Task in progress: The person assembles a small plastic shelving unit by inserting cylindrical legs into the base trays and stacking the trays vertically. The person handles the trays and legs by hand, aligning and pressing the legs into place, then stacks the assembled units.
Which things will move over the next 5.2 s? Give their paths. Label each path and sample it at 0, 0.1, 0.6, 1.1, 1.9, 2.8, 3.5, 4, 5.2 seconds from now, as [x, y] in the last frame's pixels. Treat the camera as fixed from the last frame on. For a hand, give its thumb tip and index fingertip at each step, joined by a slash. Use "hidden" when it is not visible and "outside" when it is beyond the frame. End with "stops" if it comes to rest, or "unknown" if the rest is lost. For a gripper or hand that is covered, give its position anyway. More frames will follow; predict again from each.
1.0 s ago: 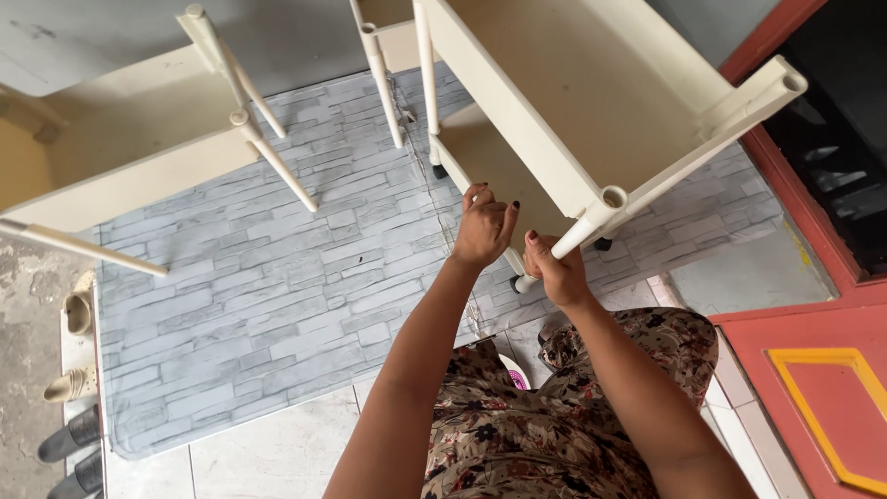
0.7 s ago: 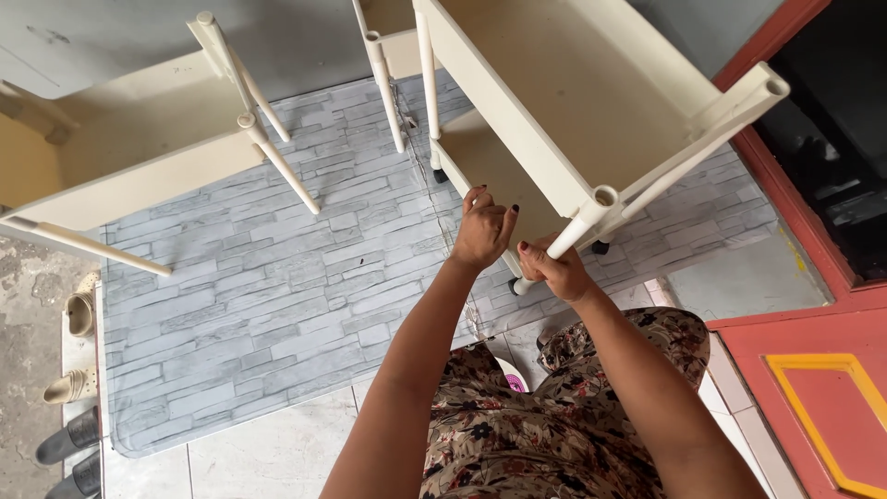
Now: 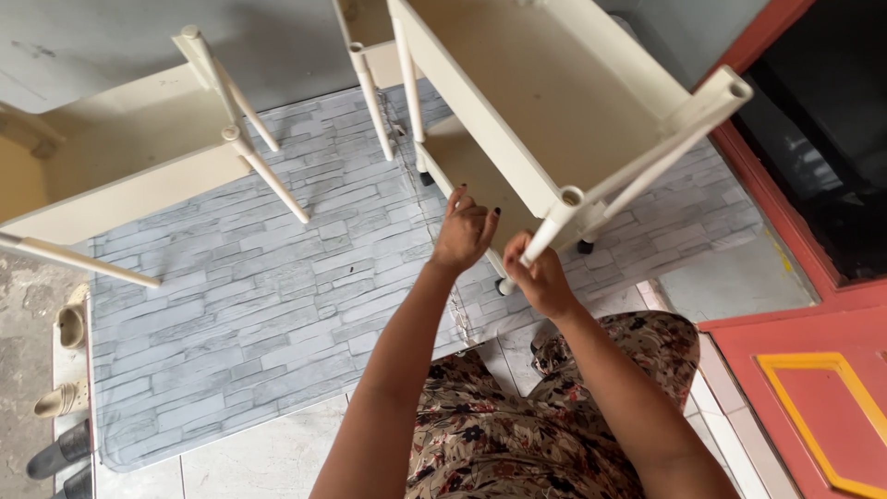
cream two-tier plastic cart with wheels: [538, 125] [531, 123] [529, 123] [534, 138] [528, 136] [527, 144] [547, 142] [546, 129] [561, 134]
left hand: [496, 212]/[490, 228] [489, 215]/[486, 225] [504, 269]/[499, 256] [470, 234]/[470, 243] [466, 234]/[463, 257] [464, 235]/[464, 256] [462, 213]/[461, 228] [506, 260]/[507, 254] [416, 209]/[401, 190]
right hand: [513, 261]/[515, 265] [541, 252]/[542, 241] [605, 215]/[603, 191] [571, 237]/[581, 257] [568, 239]/[582, 259] [573, 222]/[573, 249] [555, 243]/[561, 272] [614, 191]/[606, 219] [552, 255]/[555, 276]

